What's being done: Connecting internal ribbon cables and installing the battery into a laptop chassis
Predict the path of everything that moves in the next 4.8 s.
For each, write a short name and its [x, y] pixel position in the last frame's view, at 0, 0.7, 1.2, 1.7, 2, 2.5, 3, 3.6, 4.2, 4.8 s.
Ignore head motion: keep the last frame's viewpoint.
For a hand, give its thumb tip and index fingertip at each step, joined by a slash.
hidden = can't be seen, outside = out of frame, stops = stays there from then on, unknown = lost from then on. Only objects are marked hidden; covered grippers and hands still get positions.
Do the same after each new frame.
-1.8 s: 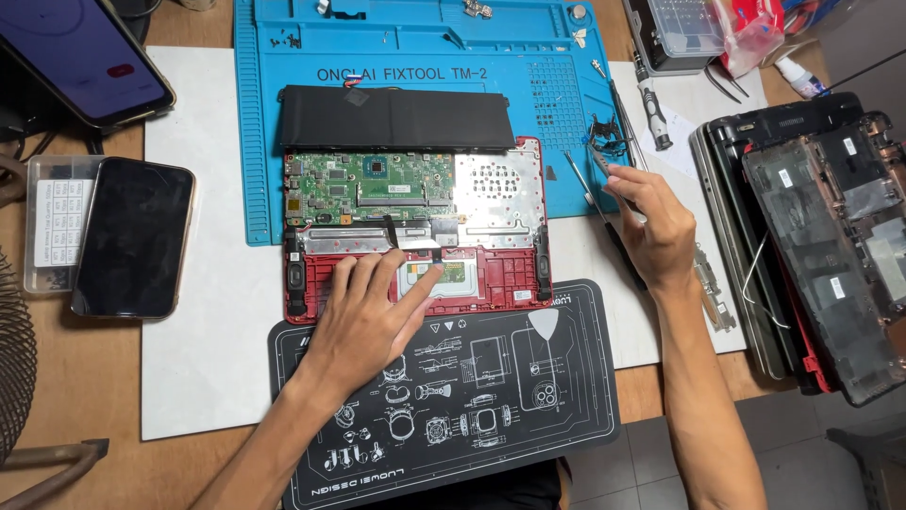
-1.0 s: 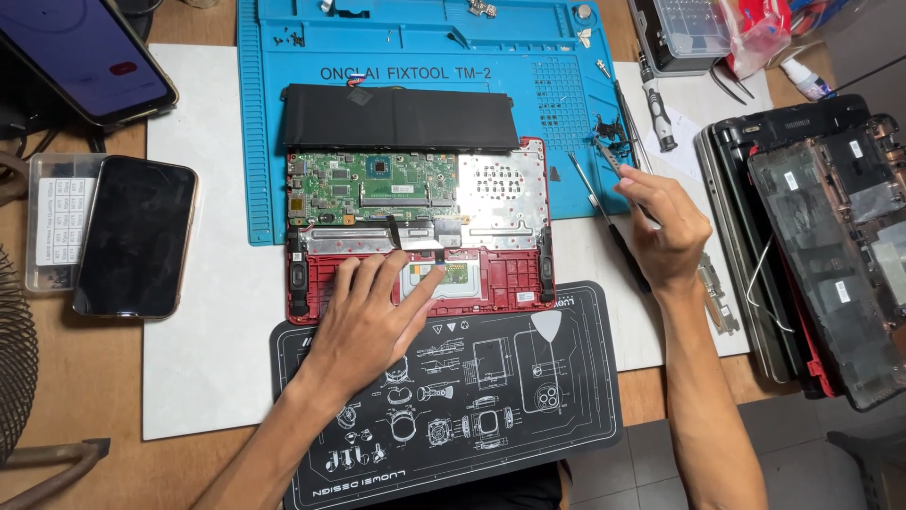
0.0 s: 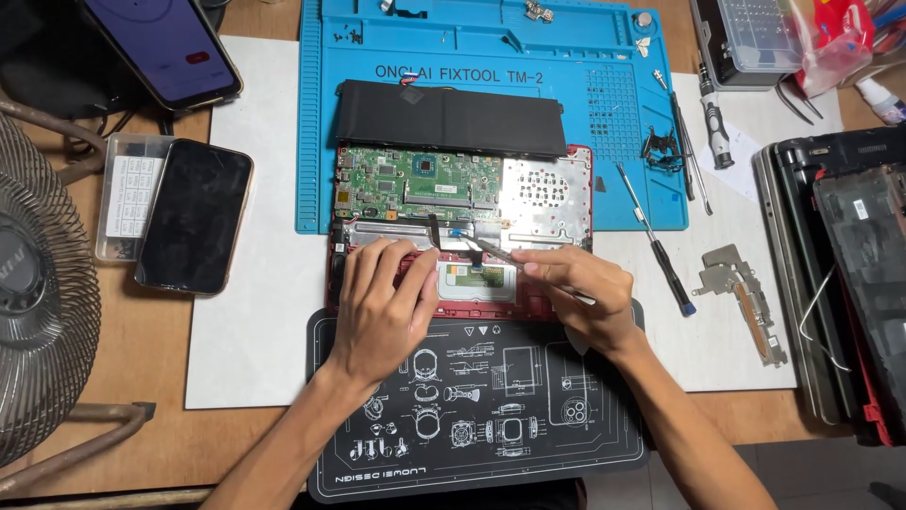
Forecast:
metal tweezers: [527, 268] [512, 276] [497, 271] stops
left hand: [431, 270]/[434, 255] [435, 271]/[436, 249] [437, 273]/[439, 249] [437, 273]/[437, 244] [436, 274]/[437, 242] [436, 275]/[437, 241] [437, 275]/[438, 243] [437, 277]/[438, 243] [439, 277]/[441, 241] [443, 281]/[448, 242]
right hand: [524, 270]/[520, 275] [517, 281]/[502, 288] [509, 281]/[496, 285] stops

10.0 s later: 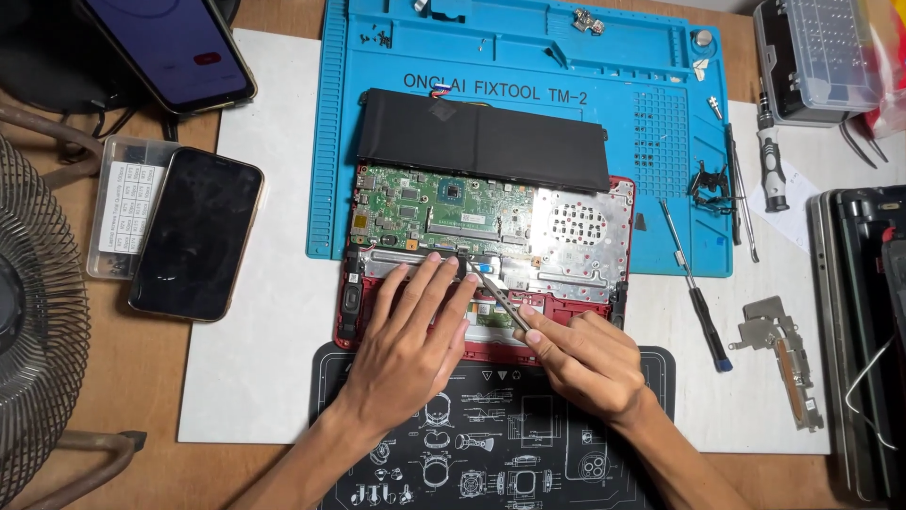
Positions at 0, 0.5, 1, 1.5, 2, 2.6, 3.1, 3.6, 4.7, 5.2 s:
metal tweezers: [522, 324] [520, 325] [569, 329] [552, 336] [533, 351] [505, 341] stops
ribbon cable with blue tab: [487, 268] [487, 268] [487, 268] [485, 268] [472, 267] [462, 259] stops
left hand: [466, 322]/[474, 277] [469, 324]/[475, 282] [466, 325]/[473, 286] [465, 325]/[474, 287] [463, 324]/[469, 297] [470, 329]/[472, 298] stops
right hand: [525, 338]/[529, 329] [523, 336]/[527, 326] [557, 330]/[563, 332] [552, 337]/[547, 342] [546, 362]/[531, 360] [526, 350]/[503, 349] [526, 352]/[499, 348] [525, 351]/[501, 349] [514, 347]/[501, 348] [512, 345]/[505, 346]

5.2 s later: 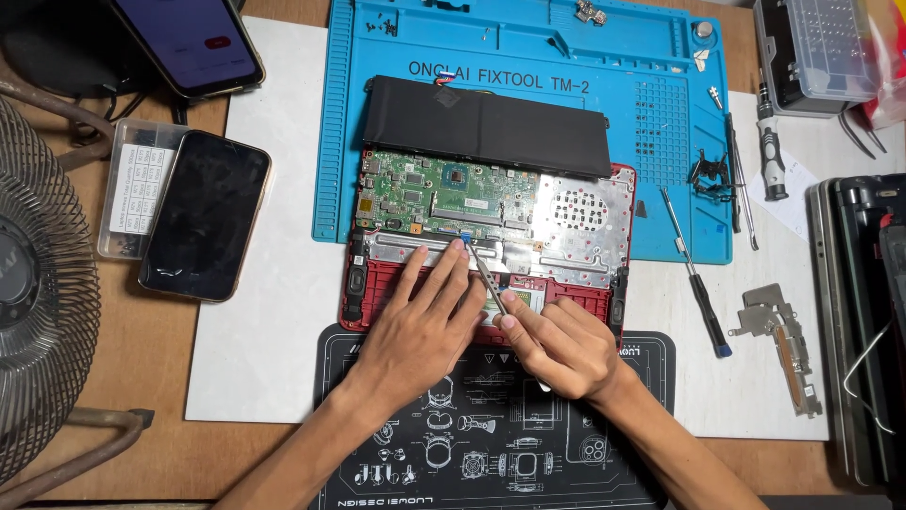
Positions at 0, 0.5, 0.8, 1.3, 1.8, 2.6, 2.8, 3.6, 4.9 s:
metal tweezers: [505, 316] [506, 314] [506, 315] [563, 265] [492, 263] [655, 257] [657, 266] stops
black laptop battery: [486, 126] [486, 126] [486, 126] [486, 126] [486, 126] [486, 126] [486, 126] [470, 126] [467, 284]
left hand: [479, 316]/[478, 285] [483, 316]/[480, 284] [484, 315]/[480, 283] [488, 314]/[483, 280] [485, 316]/[480, 280] [483, 317]/[481, 284] [477, 316]/[478, 289] [345, 102]/[348, 95] [366, 260]/[355, 249]
right hand: [514, 323]/[507, 325] [520, 320]/[507, 323] [519, 321]/[506, 324] [561, 280]/[550, 265] [510, 260]/[478, 244] [656, 272]/[649, 235] [657, 276]/[660, 246] [510, 174]/[528, 97] [501, 331]/[516, 240]

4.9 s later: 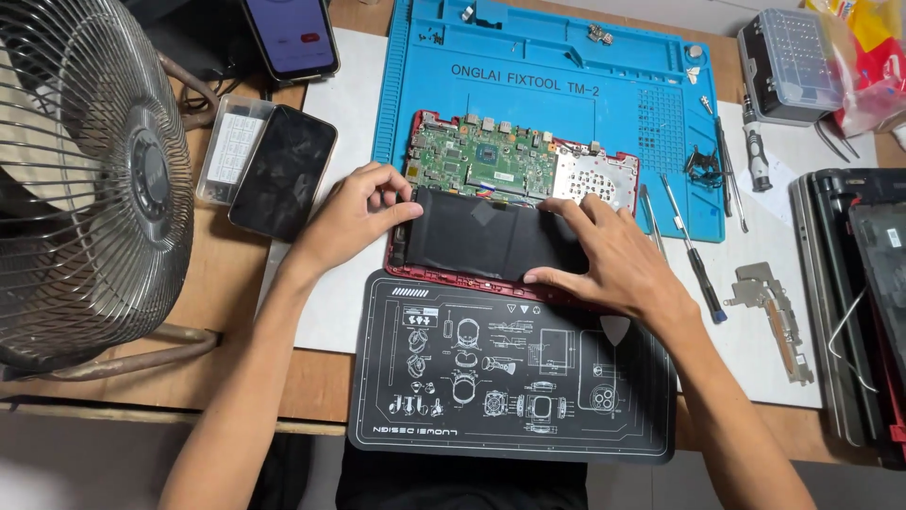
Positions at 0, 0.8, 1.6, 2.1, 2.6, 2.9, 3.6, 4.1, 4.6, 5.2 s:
black screwdriver with blue cap: [691, 249] [691, 249] [691, 249] [691, 249] [691, 249] [691, 249] [691, 249] [691, 249] [704, 241] [705, 50]
left hand: [418, 212]/[408, 204] [413, 219]/[406, 214] [415, 224]/[397, 219] [415, 227]/[416, 198] [427, 213]/[429, 200] [429, 207]/[426, 202] [400, 169]/[400, 183] [420, 85]/[426, 91] [429, 101]/[432, 104] [434, 103]/[438, 108]
right hand: [528, 278]/[541, 204] [563, 258]/[546, 213] [548, 270]/[542, 221] [549, 267]/[550, 233] [659, 269]/[644, 233] [672, 263]/[660, 234] [724, 260]/[724, 251] [708, 253]/[715, 253] [690, 256]/[702, 257] [700, 95]/[727, 60]

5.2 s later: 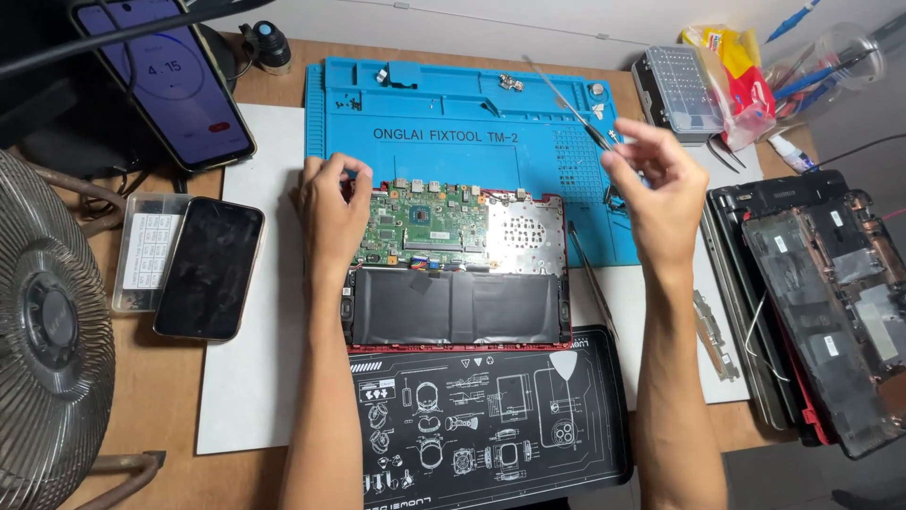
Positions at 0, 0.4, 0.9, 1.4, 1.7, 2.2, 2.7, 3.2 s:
black screwdriver with blue cap: [597, 136] [530, 89] [508, 96] [521, 98] [505, 104] [501, 118] [480, 133] [478, 131]
left hand: [362, 176]/[366, 179] [368, 176]/[369, 182] [366, 175]/[370, 183] [367, 177]/[370, 182] [368, 178]/[371, 183] [384, 180]/[375, 175] [402, 177]/[393, 173] [393, 172]/[389, 166]
right hand: [604, 154]/[621, 123] [564, 78]/[571, 75] [527, 96]/[529, 86] [549, 97]/[555, 87] [527, 105]/[531, 95] [539, 102]/[543, 90] [517, 112]/[520, 94] [516, 111]/[519, 94]

